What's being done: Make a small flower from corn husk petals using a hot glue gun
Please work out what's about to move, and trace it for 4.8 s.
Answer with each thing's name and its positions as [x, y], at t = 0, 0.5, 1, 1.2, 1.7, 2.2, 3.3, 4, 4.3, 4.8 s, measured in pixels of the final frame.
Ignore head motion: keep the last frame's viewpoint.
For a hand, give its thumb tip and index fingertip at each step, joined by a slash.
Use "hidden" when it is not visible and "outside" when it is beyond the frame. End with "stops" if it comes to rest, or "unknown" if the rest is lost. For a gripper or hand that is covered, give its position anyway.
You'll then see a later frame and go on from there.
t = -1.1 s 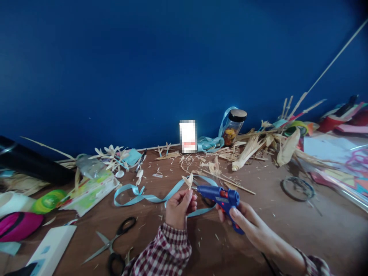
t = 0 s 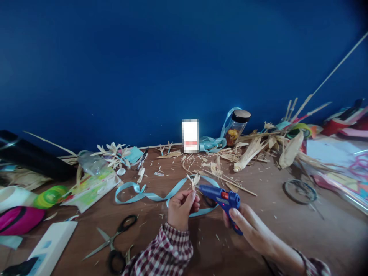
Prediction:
blue hot glue gun: [227, 201] [228, 199] [228, 198] [229, 197] [228, 198] [227, 199] [228, 196] [232, 197] [234, 193] [226, 196]
left hand: [197, 191]/[196, 194] [197, 190]/[196, 193] [196, 190]/[196, 193] [196, 190]/[197, 193] [196, 191]/[196, 194] [196, 191]/[196, 194] [196, 190]/[196, 192] [196, 190]/[194, 190] [197, 191]/[191, 187] [193, 187]/[191, 189]
right hand: [229, 208]/[228, 227] [232, 205]/[227, 223] [232, 206]/[223, 220] [231, 204]/[226, 219] [230, 205]/[225, 218] [228, 207]/[225, 221] [229, 204]/[223, 217] [235, 204]/[223, 213] [236, 205]/[226, 208] [231, 210]/[221, 198]

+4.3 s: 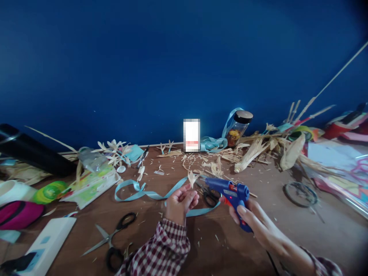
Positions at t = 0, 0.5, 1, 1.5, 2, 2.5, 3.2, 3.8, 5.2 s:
blue hot glue gun: [235, 193] [227, 197] [224, 193] [222, 194] [222, 194] [223, 194] [227, 193] [224, 195] [301, 195]
small corn husk flower: [192, 180] [190, 179] [190, 179] [189, 179] [189, 179] [189, 179] [189, 179] [191, 178] [183, 174]
left hand: [197, 190]/[191, 187] [193, 187]/[191, 189] [194, 187]/[191, 191] [195, 188]/[193, 191] [195, 188]/[193, 191] [195, 187]/[194, 191] [194, 187]/[192, 188] [194, 188]/[192, 190] [191, 186]/[188, 185]
right hand: [237, 206]/[226, 208] [232, 211]/[221, 199] [231, 202]/[218, 202] [228, 202]/[216, 202] [228, 202]/[220, 208] [228, 202]/[218, 205] [231, 200]/[220, 203] [230, 202]/[220, 206] [293, 202]/[295, 191]

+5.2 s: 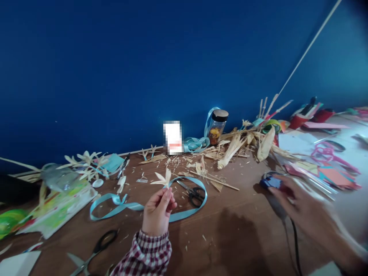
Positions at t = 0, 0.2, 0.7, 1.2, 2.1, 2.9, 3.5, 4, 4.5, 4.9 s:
small corn husk flower: [164, 180] [177, 184] [175, 185] [182, 186] [206, 166] [198, 172] [197, 173] [184, 186] stops
long light blue ribbon: [141, 208] [141, 208] [141, 208] [141, 208] [170, 183] [153, 203] [150, 206] stops
left hand: [173, 192]/[171, 191] [181, 197]/[180, 194] [180, 195]/[181, 198] [183, 196]/[184, 205] [168, 179]/[171, 182] [163, 213]/[162, 216] [185, 188]/[183, 184] [187, 191]/[188, 196] stops
right hand: [267, 192]/[268, 181] [206, 201]/[203, 200] [180, 196]/[178, 196] [182, 197]/[184, 201] [208, 173]/[208, 176] [201, 181]/[200, 185] [199, 184]/[198, 187] [192, 192]/[192, 196] stops

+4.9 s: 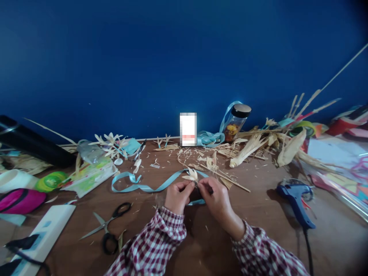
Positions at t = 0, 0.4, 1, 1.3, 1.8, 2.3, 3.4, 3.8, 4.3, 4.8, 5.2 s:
small corn husk flower: [191, 176] [192, 176] [192, 177] [192, 176] [191, 177] [191, 178] [190, 178] [187, 179] [189, 178] [198, 172] [193, 177]
left hand: [195, 182]/[196, 185] [196, 182]/[197, 185] [197, 183]/[197, 185] [198, 184]/[198, 185] [197, 183]/[196, 186] [197, 184]/[195, 189] [195, 184]/[194, 190] [194, 184]/[192, 193] [195, 185]/[196, 188] [183, 178]/[194, 184] [197, 186]/[196, 187]
right hand: [201, 184]/[200, 187] [201, 184]/[200, 187] [200, 185]/[200, 189] [200, 184]/[199, 188] [199, 185]/[199, 188] [199, 187]/[198, 188] [199, 187]/[195, 186] [197, 191]/[191, 185] [199, 189]/[195, 187] [204, 183]/[203, 183] [200, 187]/[199, 187]

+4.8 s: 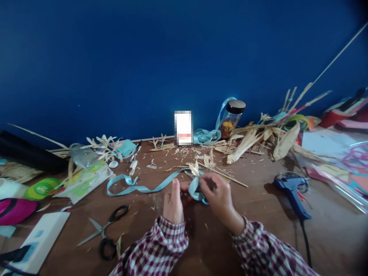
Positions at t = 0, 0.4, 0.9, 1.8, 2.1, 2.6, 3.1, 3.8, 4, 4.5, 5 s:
small corn husk flower: [195, 170] [190, 176] [187, 177] [183, 177] [183, 175] [184, 176] [189, 178] [190, 178] [191, 179] [194, 181] [196, 182]
left hand: [180, 177]/[191, 182] [194, 184]/[194, 186] [193, 185]/[192, 185] [191, 185]/[189, 183] [188, 184]/[188, 184] [190, 184]/[188, 186] [192, 186]/[190, 186] [194, 187]/[192, 189] [194, 188]/[193, 190] [198, 191]/[196, 196] [199, 192]/[197, 196]
right hand: [202, 181]/[200, 181] [197, 186]/[196, 185] [197, 187]/[195, 186] [198, 188]/[190, 185] [200, 186]/[195, 185] [195, 189]/[195, 186] [191, 194]/[195, 184] [200, 184]/[199, 187] [199, 184]/[199, 186] [200, 187]/[196, 189] [201, 189]/[201, 192]

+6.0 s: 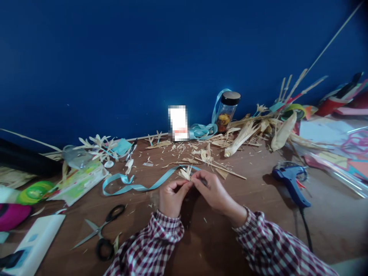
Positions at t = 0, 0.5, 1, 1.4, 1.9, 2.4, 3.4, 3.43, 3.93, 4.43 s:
small corn husk flower: [186, 174] [186, 173] [187, 174] [188, 173] [182, 171] [178, 173] [181, 170] [181, 170] [179, 172] [176, 169]
left hand: [192, 183]/[190, 182] [190, 181]/[190, 182] [191, 181]/[191, 184] [190, 181]/[189, 183] [185, 181]/[187, 178] [186, 180]/[186, 178] [188, 181]/[189, 180] [188, 181]/[189, 180] [187, 180]/[186, 183] [184, 178]/[182, 179]

